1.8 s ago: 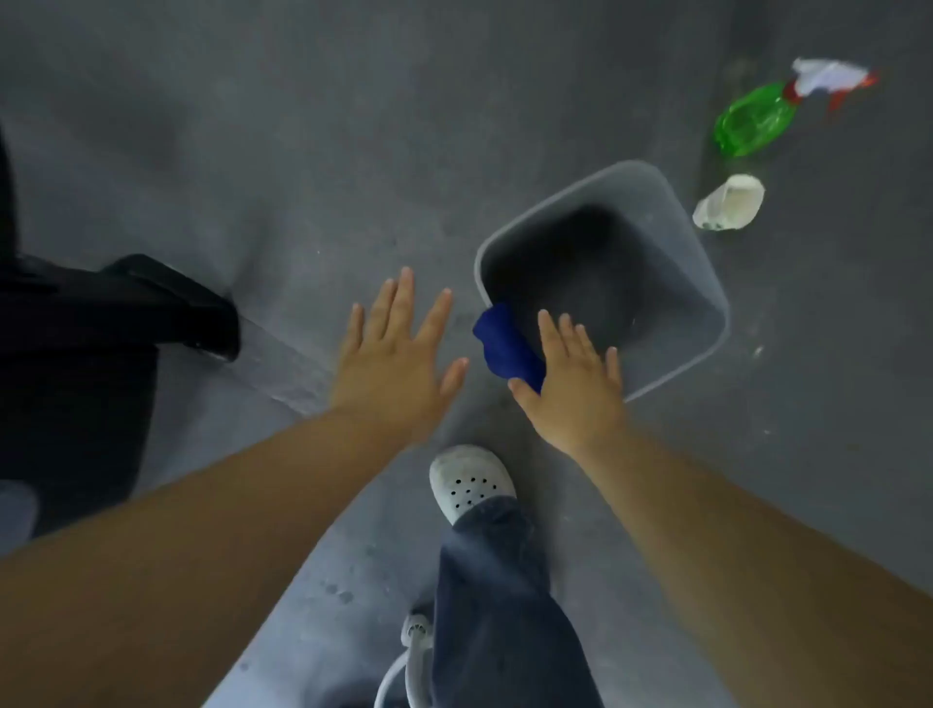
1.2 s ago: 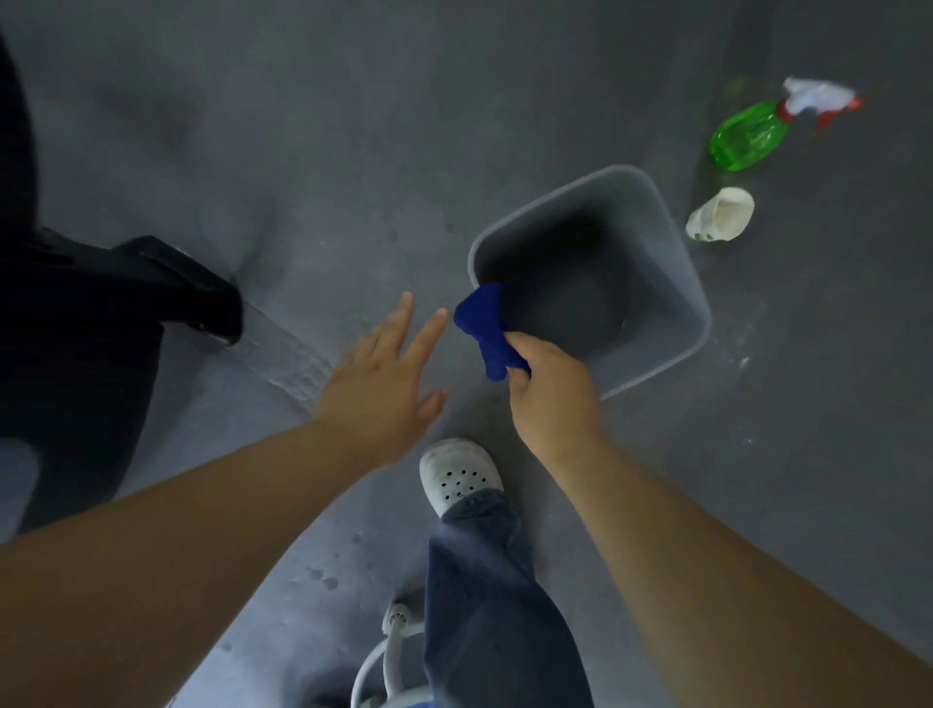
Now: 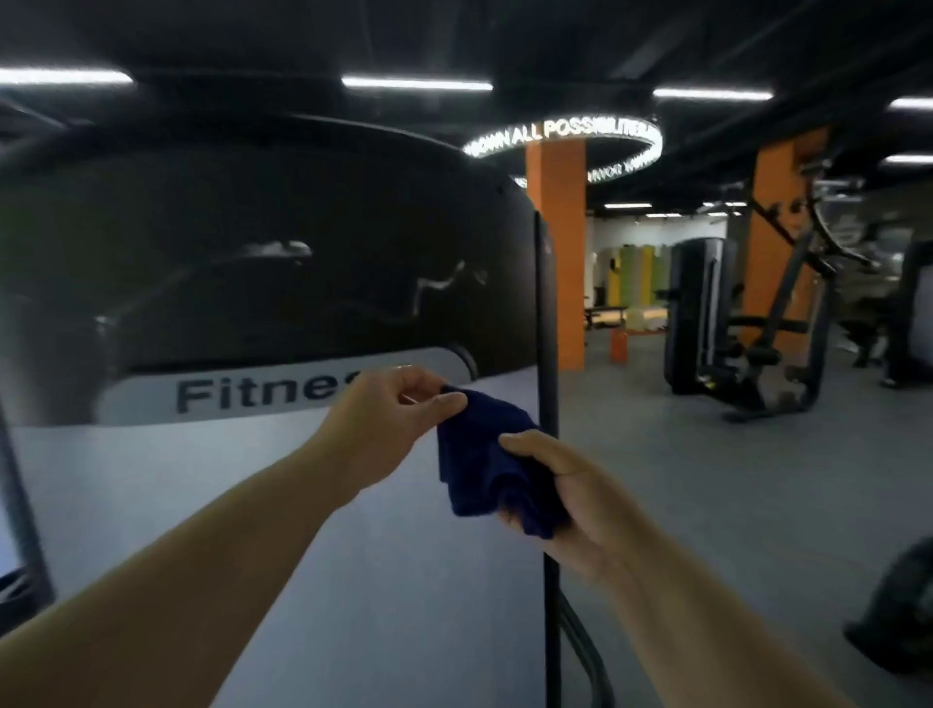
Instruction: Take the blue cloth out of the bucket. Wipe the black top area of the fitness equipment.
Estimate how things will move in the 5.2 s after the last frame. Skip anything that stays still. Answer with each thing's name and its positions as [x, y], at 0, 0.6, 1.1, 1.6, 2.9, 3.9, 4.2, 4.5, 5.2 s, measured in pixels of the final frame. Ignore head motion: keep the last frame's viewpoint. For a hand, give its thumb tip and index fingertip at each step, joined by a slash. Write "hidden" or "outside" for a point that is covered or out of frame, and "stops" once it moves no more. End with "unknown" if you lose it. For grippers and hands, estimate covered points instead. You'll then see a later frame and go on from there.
blue cloth: [491, 460] [145, 183] [54, 227] [12, 170] [2, 252] [65, 290] [84, 302] [81, 381] [116, 380]
left hand: [459, 389]/[458, 395] outside outside outside outside outside outside outside [63, 293]/[76, 245]
right hand: [501, 448]/[478, 437] [100, 186]/[107, 145] [61, 264]/[22, 208] outside outside [13, 385]/outside [64, 317]/[50, 268] [85, 399]/[59, 360] [112, 406]/[93, 355]

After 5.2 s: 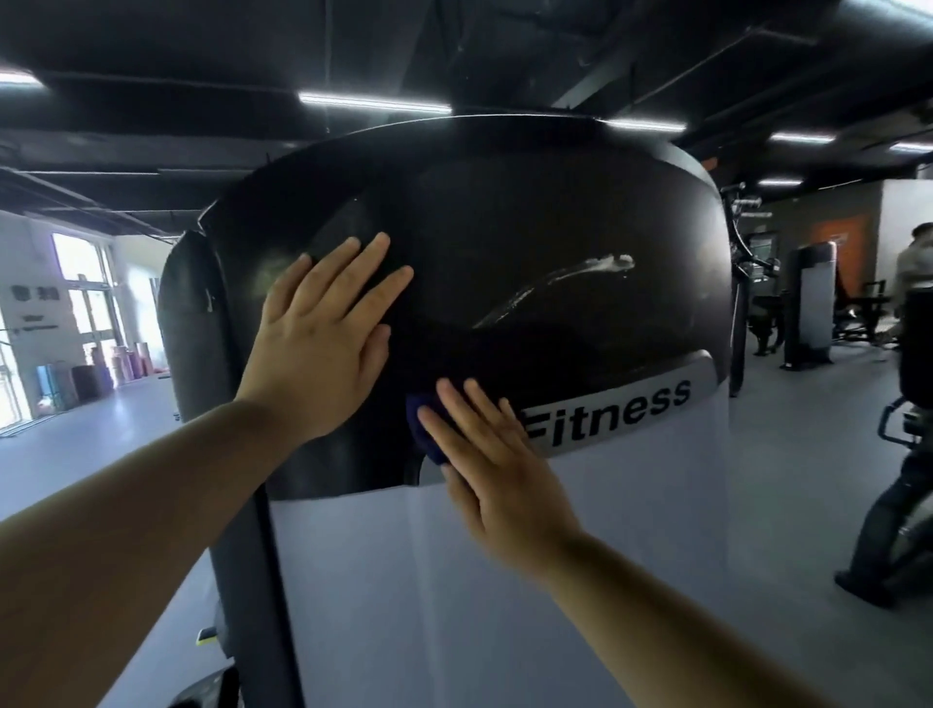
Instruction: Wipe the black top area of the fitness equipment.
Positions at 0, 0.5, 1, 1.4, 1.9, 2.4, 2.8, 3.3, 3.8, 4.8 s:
blue cloth: [430, 425] [511, 394] [572, 320] [564, 294] [364, 314] [368, 246] [430, 166] [562, 143] [511, 130] [594, 204]
left hand: [379, 322]/[392, 261] [381, 325]/[394, 263] [380, 326]/[395, 264] [378, 327]/[380, 262] [330, 325]/[284, 251] [319, 320]/[280, 244] [305, 258]/[274, 186] [402, 227]/[398, 163] [404, 228]/[390, 171] [499, 273]/[480, 208]
right hand: [446, 456]/[431, 395] [515, 422]/[518, 364] [553, 334]/[585, 279] [542, 314]/[571, 254] [384, 331]/[341, 268] [400, 257]/[353, 208] [449, 181]/[429, 127] [567, 126]/[550, 94] [515, 137]/[501, 101] [604, 228]/[591, 169]

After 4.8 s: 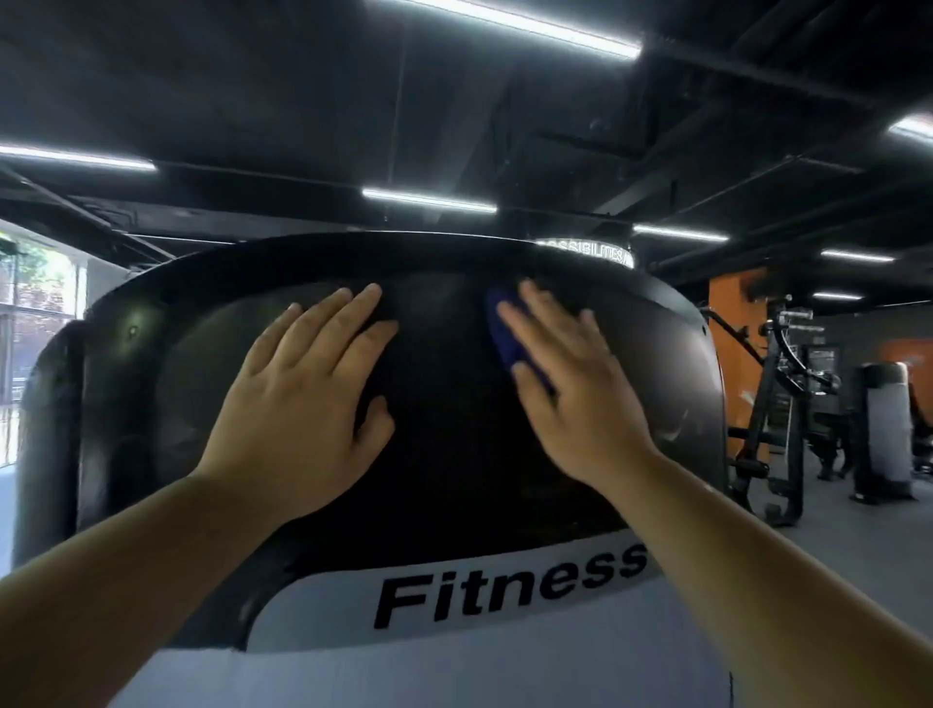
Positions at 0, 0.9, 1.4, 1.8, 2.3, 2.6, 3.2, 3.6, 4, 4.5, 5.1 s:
blue cloth: [510, 330] [553, 523] [316, 551] [205, 539] [183, 384] [191, 571] [465, 496] [567, 547] [515, 594] [587, 455] [644, 438]
left hand: [379, 399]/[378, 324] [325, 537]/[358, 459] [201, 587]/[248, 501] [180, 556]/[190, 465] [134, 415]/[167, 348] [212, 618]/[223, 590] [492, 539]/[515, 489] [579, 593]/[609, 544] [575, 600]/[529, 551] [622, 488]/[607, 435] [642, 467]/[654, 422]
right hand: [521, 357]/[507, 293] [537, 528]/[583, 476] [295, 599]/[316, 496] [207, 553]/[209, 488] [336, 428]/[357, 362] [345, 466]/[353, 392] [589, 449]/[578, 391] [681, 467]/[671, 412] [688, 492]/[682, 430] [708, 486]/[705, 422] [694, 363]/[692, 303]

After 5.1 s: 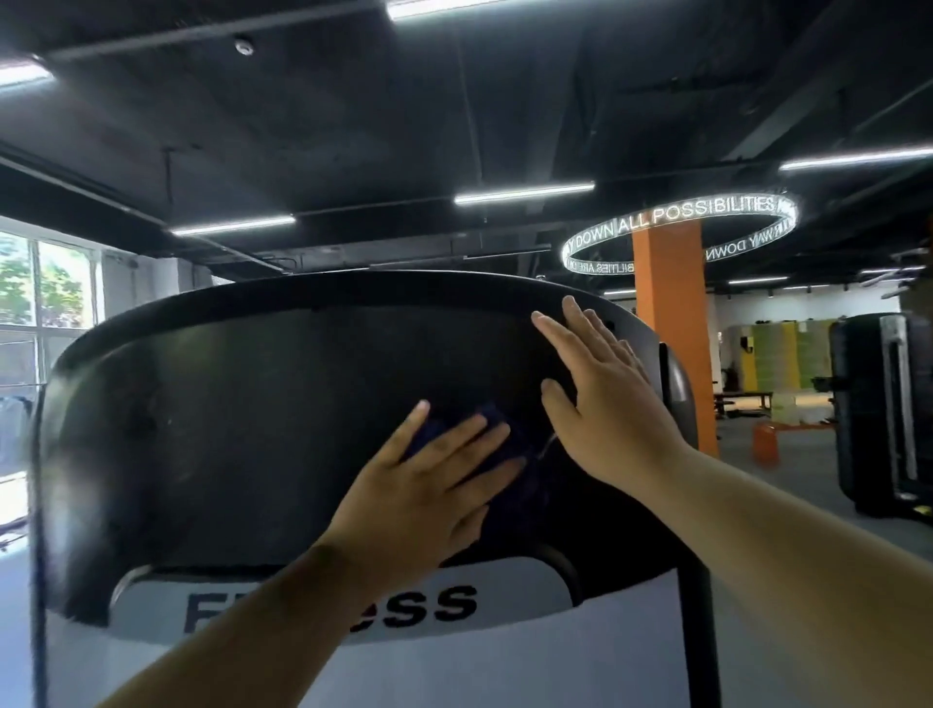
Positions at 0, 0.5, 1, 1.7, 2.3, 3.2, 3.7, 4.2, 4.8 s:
blue cloth: [484, 467] [494, 322] [543, 302] [616, 353] [591, 369] [511, 411] [583, 396] [632, 436] [510, 388]
left hand: [474, 500]/[504, 447] [486, 346]/[493, 313] [538, 227]/[547, 207] [452, 328]/[447, 282] [449, 344]/[463, 301] [444, 341]/[462, 301] [442, 355]/[472, 315] [455, 399]/[486, 376] [443, 374]/[463, 359]
right hand: [545, 377]/[537, 305] [558, 335]/[553, 289] [523, 334]/[539, 273] [599, 354]/[605, 331] [545, 375]/[562, 353] [495, 446]/[483, 387] [561, 388]/[578, 350] [620, 423]/[633, 403] [489, 399]/[489, 350]

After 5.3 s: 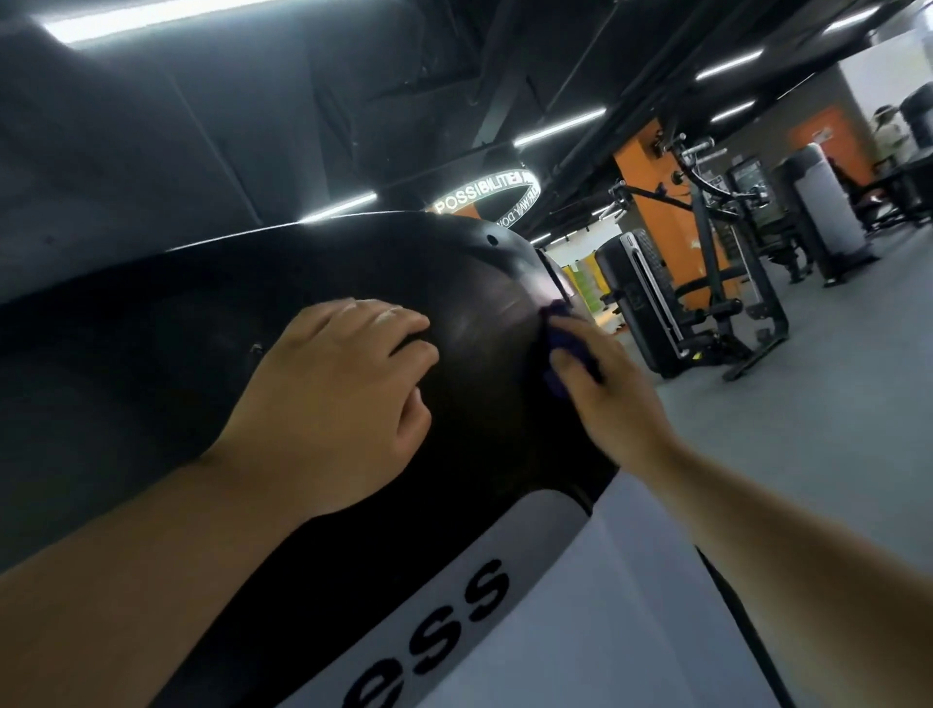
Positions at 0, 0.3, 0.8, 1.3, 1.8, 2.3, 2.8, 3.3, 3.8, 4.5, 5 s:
blue cloth: [567, 352] [568, 442] [609, 454] [468, 406] [206, 426] [312, 568] [572, 483] [522, 253] [593, 368] [609, 514] [511, 654]
left hand: [407, 398]/[414, 373] [465, 437]/[462, 414] [482, 466]/[482, 433] [257, 490]/[290, 424] [78, 534]/[85, 436] [109, 586]/[126, 483] [348, 529]/[362, 467] [483, 339]/[466, 308] [545, 456]/[527, 415] [487, 584]/[454, 509] outside/[349, 616]
right hand: [556, 351]/[545, 316] [551, 454]/[535, 398] [600, 438]/[593, 402] [442, 421]/[447, 358] [181, 463]/[165, 383] [315, 619]/[263, 549] [568, 490]/[554, 425] [527, 255]/[501, 228] [590, 371]/[573, 328] [597, 541]/[577, 479] [494, 705]/[475, 612]

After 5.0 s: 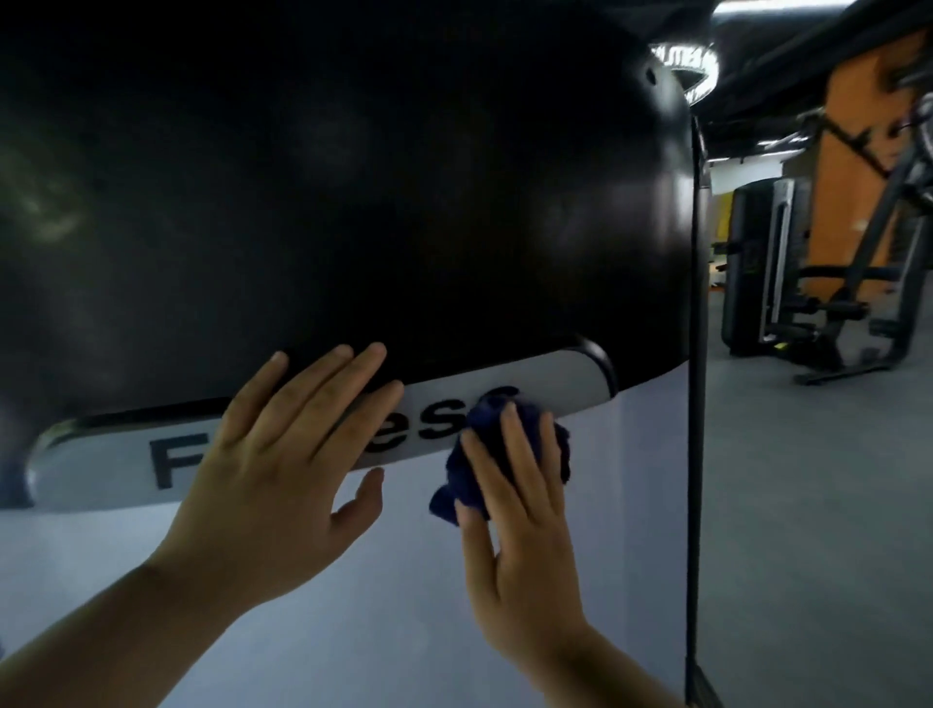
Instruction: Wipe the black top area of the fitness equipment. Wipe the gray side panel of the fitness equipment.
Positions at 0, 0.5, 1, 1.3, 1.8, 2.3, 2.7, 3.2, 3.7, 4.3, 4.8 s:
blue cloth: [499, 458] [318, 469] [244, 462] [194, 523] [48, 430] [103, 452] outside outside outside outside outside
left hand: [376, 457]/[381, 373] [158, 529]/[165, 427] [152, 535]/[165, 426] [176, 542]/[132, 427] [54, 479]/[68, 449] [145, 467]/[118, 411] [26, 439]/outside outside outside [9, 522]/outside [36, 521]/outside
right hand: [470, 485]/[482, 417] [312, 491]/[322, 421] [249, 487]/[264, 407] [191, 552]/[179, 472] [196, 488]/[153, 409] [265, 482]/[246, 386] [148, 487]/[104, 402] [93, 515]/[36, 439] [96, 516]/[62, 436] [106, 514]/[60, 438] [106, 545]/[84, 460]

